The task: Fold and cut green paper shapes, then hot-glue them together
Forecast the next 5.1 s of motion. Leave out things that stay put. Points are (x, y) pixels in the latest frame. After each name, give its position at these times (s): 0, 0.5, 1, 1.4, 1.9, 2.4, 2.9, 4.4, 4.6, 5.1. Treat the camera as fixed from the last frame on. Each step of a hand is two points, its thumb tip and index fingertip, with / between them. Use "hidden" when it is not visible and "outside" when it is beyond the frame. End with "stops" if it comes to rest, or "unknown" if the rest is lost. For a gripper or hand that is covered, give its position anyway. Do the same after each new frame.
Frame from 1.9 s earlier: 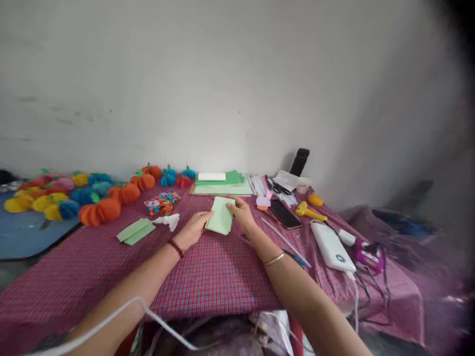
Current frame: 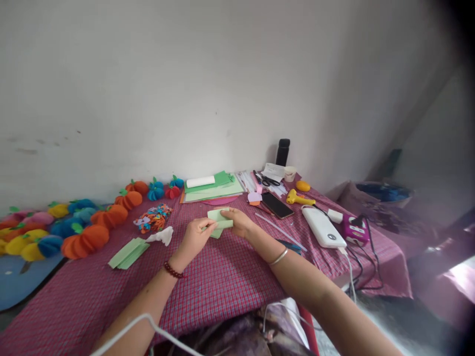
light green folded paper: (220, 219) (214, 222) (213, 215) stops
left hand: (216, 224)/(218, 228) (209, 219)/(209, 221) (208, 219)/(206, 216) (205, 218)/(202, 217) (205, 215)/(202, 218) (207, 217)/(208, 222) (208, 217)/(206, 222) (202, 215)/(200, 221) stops
right hand: (219, 212)/(215, 211) (218, 218)/(210, 214) (219, 214)/(215, 210) (223, 204)/(222, 201) (220, 209)/(220, 206) (222, 208)/(223, 210) (220, 210)/(222, 213) (219, 211)/(223, 214) (220, 209)/(224, 213) (220, 208)/(224, 210)

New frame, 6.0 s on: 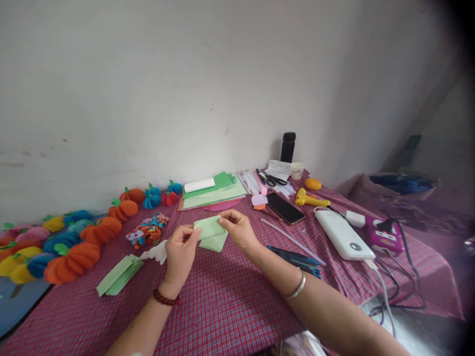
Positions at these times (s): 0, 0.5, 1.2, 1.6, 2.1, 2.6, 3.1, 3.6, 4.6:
light green folded paper: (209, 226) (210, 229) (210, 229) (211, 231) (214, 232) (212, 242) (212, 246) (210, 239) (213, 240)
left hand: (199, 230)/(197, 235) (200, 230)/(199, 232) (198, 229)/(198, 234) (201, 229)/(197, 216) (206, 234)/(204, 238) (214, 240)/(212, 245) (219, 247)/(214, 260) (211, 234)/(213, 249) (217, 235)/(217, 249)
right hand: (218, 219)/(219, 219) (220, 219)/(222, 223) (219, 219)/(223, 223) (219, 220)/(222, 224) (220, 219)/(224, 223) (215, 231)/(218, 233) (214, 236)/(216, 238) (210, 234)/(210, 236) (211, 230)/(218, 235)

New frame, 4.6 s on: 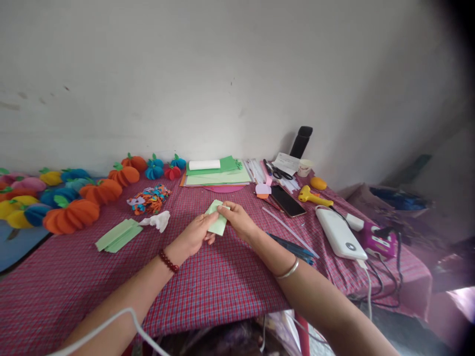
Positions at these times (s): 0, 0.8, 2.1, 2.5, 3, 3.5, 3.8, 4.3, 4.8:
light green folded paper: (217, 218) (217, 216) (216, 214) (218, 216) (211, 206) (213, 203) (217, 216) (215, 208) (215, 216)
left hand: (222, 213)/(218, 226) (219, 212)/(219, 225) (218, 210)/(217, 224) (218, 213)/(216, 228) (211, 208)/(201, 222) (211, 212)/(210, 217) (205, 212)/(210, 209) (212, 209)/(214, 217) (220, 220)/(221, 218)
right hand: (217, 207)/(221, 214) (221, 201)/(229, 213) (220, 201)/(221, 217) (222, 199)/(226, 213) (211, 212)/(222, 230) (220, 204)/(222, 222) (223, 203)/(216, 216) (217, 210)/(223, 214) (218, 208)/(223, 211)

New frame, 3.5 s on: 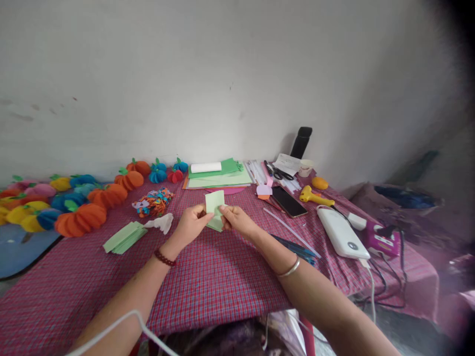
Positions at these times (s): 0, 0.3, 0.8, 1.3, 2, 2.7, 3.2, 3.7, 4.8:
light green folded paper: (215, 205) (218, 218) (216, 210) (216, 217) (211, 217) (216, 219) (216, 224) (205, 220) (215, 221)
left hand: (213, 214)/(212, 218) (207, 214)/(211, 211) (214, 211)/(215, 218) (221, 221)/(223, 219) (213, 211)/(218, 229) (217, 222)/(216, 228) (212, 221)/(210, 228) (202, 213)/(199, 220) (209, 218)/(207, 221)
right hand: (221, 205)/(224, 224) (224, 204)/(217, 217) (218, 211)/(224, 215) (219, 210)/(224, 212) (214, 215)/(219, 220) (221, 219)/(219, 222) (222, 221)/(221, 225) (227, 213)/(226, 216) (220, 215)/(224, 217)

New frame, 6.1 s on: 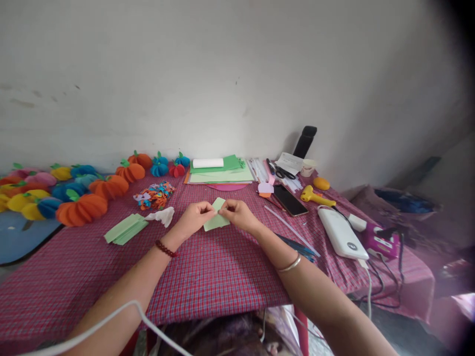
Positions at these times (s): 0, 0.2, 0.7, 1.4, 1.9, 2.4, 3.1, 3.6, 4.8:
light green folded paper: (215, 219) (217, 212) (220, 208) (211, 212) (212, 210) (215, 202) (212, 203) (213, 208) (212, 208)
left hand: (217, 212)/(214, 217) (211, 204)/(207, 210) (211, 202)/(212, 205) (213, 208)/(210, 208) (213, 207)/(210, 210) (212, 205)/(212, 205) (215, 210)/(216, 205) (216, 215)/(217, 213) (218, 218)/(217, 218)
right hand: (220, 212)/(223, 215) (223, 206)/(227, 209) (227, 200)/(231, 205) (216, 217)/(223, 222) (220, 212)/(224, 216) (220, 210)/(220, 211) (221, 208)/(223, 212) (223, 204)/(224, 206) (223, 204)/(225, 209)

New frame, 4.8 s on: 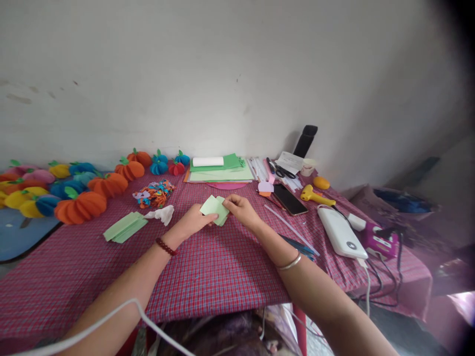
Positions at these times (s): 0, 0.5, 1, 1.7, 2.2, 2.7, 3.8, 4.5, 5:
light green folded paper: (212, 207) (213, 207) (215, 208) (215, 208) (215, 208) (215, 208) (214, 209) (214, 209) (201, 200)
left hand: (217, 217)/(217, 216) (218, 217)/(219, 217) (218, 219)/(219, 219) (217, 220)/(220, 220) (217, 219)/(220, 218) (218, 219)/(220, 219) (218, 220)/(221, 218) (219, 219)/(220, 220) (204, 198)/(198, 188)

